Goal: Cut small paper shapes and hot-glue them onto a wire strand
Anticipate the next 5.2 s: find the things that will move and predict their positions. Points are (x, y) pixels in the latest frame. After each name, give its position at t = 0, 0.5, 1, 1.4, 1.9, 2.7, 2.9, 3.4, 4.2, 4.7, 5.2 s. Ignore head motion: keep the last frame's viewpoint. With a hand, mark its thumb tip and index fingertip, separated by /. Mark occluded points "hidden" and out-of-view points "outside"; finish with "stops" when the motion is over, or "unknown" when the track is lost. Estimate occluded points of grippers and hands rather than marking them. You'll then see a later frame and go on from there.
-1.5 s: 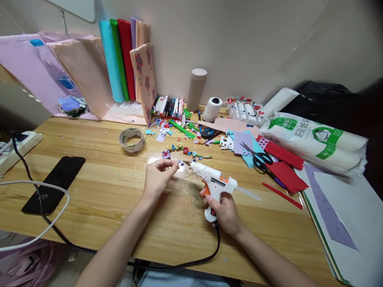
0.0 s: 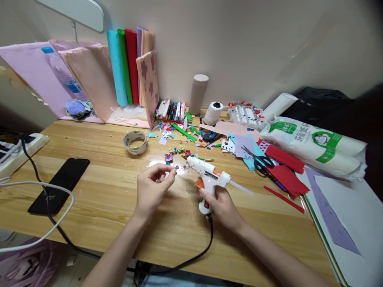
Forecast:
white hot glue gun: (208, 176) (148, 153) (144, 153) stops
wire strand with blue and purple paper shapes: (184, 166) (184, 166) (166, 167) (184, 165) (184, 165) (177, 167) stops
tiny purple paper shape: (177, 168) (132, 172) (160, 176) (198, 187) (203, 186) (175, 167) (175, 167) (175, 168) hidden hidden hidden
left hand: (177, 169)/(176, 169) (132, 175)/(133, 175) (161, 178)/(163, 180) (199, 188)/(196, 195) (201, 189)/(199, 195) (172, 169)/(173, 171) stops
right hand: (202, 189)/(196, 184) (140, 159)/(144, 156) (160, 160)/(159, 159) (204, 183)/(205, 185) (207, 182)/(207, 187) (184, 167)/(182, 170) (183, 168)/(182, 170) (182, 168)/(180, 169) (177, 169)/(180, 169) (177, 170)/(179, 170) (181, 163)/(181, 163)

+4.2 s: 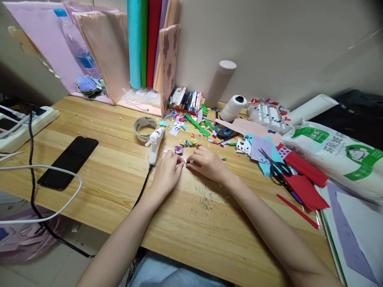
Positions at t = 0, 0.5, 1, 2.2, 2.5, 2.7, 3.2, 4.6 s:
white hot glue gun: (156, 142) (156, 142) (156, 142) (233, 171) (257, 190) (273, 203) (273, 196) (276, 202)
left hand: (182, 162)/(183, 164) (183, 162)/(183, 165) (181, 162)/(182, 163) (207, 185)/(208, 182) (228, 177)/(227, 176) (234, 178)/(231, 177) (234, 176)/(230, 177) (234, 184)/(232, 184)
right hand: (188, 163)/(190, 164) (187, 164)/(189, 164) (193, 158)/(193, 158) (216, 181)/(209, 173) unknown

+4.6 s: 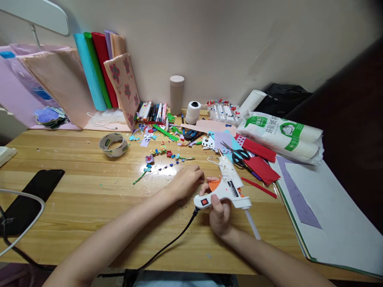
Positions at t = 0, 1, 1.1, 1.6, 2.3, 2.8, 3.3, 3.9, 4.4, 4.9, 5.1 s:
white hot glue gun: (229, 187) (211, 175) (211, 174) (210, 173) (200, 182) (199, 182) (199, 183) (197, 181) (125, 160) (120, 159) (120, 159)
tiny purple paper shape: hidden (189, 181) (190, 180) (184, 177) (168, 164) (167, 164) (167, 165) (164, 165) (102, 171) (130, 166) (152, 167)
left hand: (202, 180)/(201, 181) (191, 180)/(188, 183) (190, 181)/(188, 184) (184, 179)/(183, 181) (167, 165)/(166, 168) (166, 166)/(167, 168) (166, 166)/(166, 169) (160, 169)/(162, 170) (101, 175)/(103, 176) (127, 169)/(131, 171) (149, 169)/(150, 175)
right hand: (209, 193)/(201, 195) (190, 181)/(196, 174) (191, 181)/(197, 174) (193, 180)/(192, 180) (189, 196)/(187, 197) (189, 197)/(190, 204) (189, 197)/(190, 206) (186, 193)/(183, 192) (114, 166)/(121, 163) (137, 163)/(133, 164) (153, 157)/(155, 157)

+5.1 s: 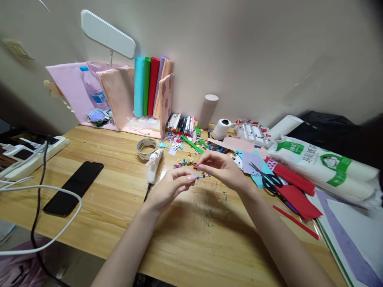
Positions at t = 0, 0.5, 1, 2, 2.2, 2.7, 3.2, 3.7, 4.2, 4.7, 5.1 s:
wire strand with blue and purple paper shapes: (201, 176) (201, 176) (200, 177) (181, 181) stops
tiny purple paper shape: (196, 176) (207, 192) (193, 179) hidden hidden hidden hidden hidden hidden hidden hidden
left hand: (196, 178)/(193, 183) (208, 195)/(204, 200) (193, 184)/(192, 188) (177, 182)/(178, 184) stops
right hand: (198, 167)/(198, 167) (211, 190)/(210, 189) (209, 175)/(210, 176) (185, 181)/(185, 184) (185, 181)/(185, 184) (184, 185)/(183, 182) (181, 184)/(181, 182) (187, 179)/(187, 179) stops

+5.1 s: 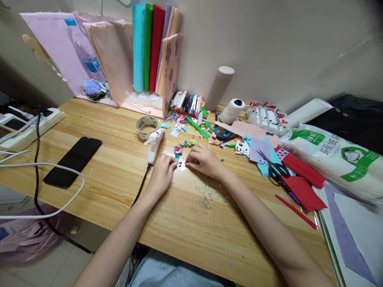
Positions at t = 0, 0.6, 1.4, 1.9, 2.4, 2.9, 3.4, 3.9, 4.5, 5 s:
white hot glue gun: (154, 142) (154, 142) (154, 142) (154, 142) (154, 142) (154, 142) (154, 142) (152, 145) (108, 126) (126, 126)
wire strand with blue and purple paper shapes: (183, 164) (187, 162) (192, 162) (189, 163) (188, 161) (193, 158) (194, 161) (193, 163) (200, 166) (200, 166)
left hand: (176, 162)/(178, 166) (176, 162)/(178, 166) (176, 163)/(177, 167) (176, 163)/(178, 166) (176, 163)/(177, 166) (177, 164)/(177, 164) (168, 166)/(169, 167) (150, 165)/(144, 160) (115, 141)/(116, 145) (128, 136)/(128, 138)
right hand: (186, 164)/(187, 164) (191, 159)/(189, 161) (206, 138)/(205, 146) (193, 158)/(192, 160) (193, 162)/(192, 161) (221, 156)/(219, 154) (232, 160)/(228, 161) (228, 169)/(224, 168) (233, 167)/(232, 161) (225, 162)/(222, 159)

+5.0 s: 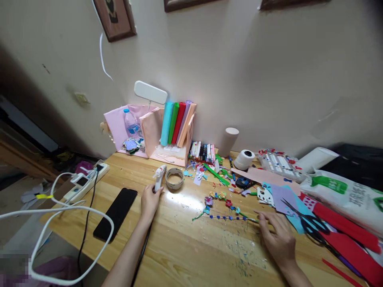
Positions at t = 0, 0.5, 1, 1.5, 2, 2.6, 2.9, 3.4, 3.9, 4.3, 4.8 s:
wire strand with blue and purple paper shapes: (224, 218) (224, 218) (224, 218) (224, 218) (222, 212) (220, 214) (219, 211) (215, 202) (217, 201) (223, 202) (222, 200)
lilac paper sheet with cutouts: (285, 199) (285, 199) (285, 199) (288, 195) (296, 189) (314, 191) (317, 199) (267, 232) (237, 237) (238, 234) (238, 230)
light blue paper sheet: (298, 217) (298, 217) (298, 217) (298, 217) (300, 198) (326, 205) stops
right hand: (254, 216)/(251, 213) (152, 197)/(155, 187) (200, 223)/(193, 224) (285, 215)/(279, 209) (300, 212)/(296, 196) (323, 221)/(335, 204) (352, 224)/(360, 215) (281, 221)/(274, 214) (252, 230)/(244, 228) (260, 202)/(253, 200) (255, 182)/(252, 185)

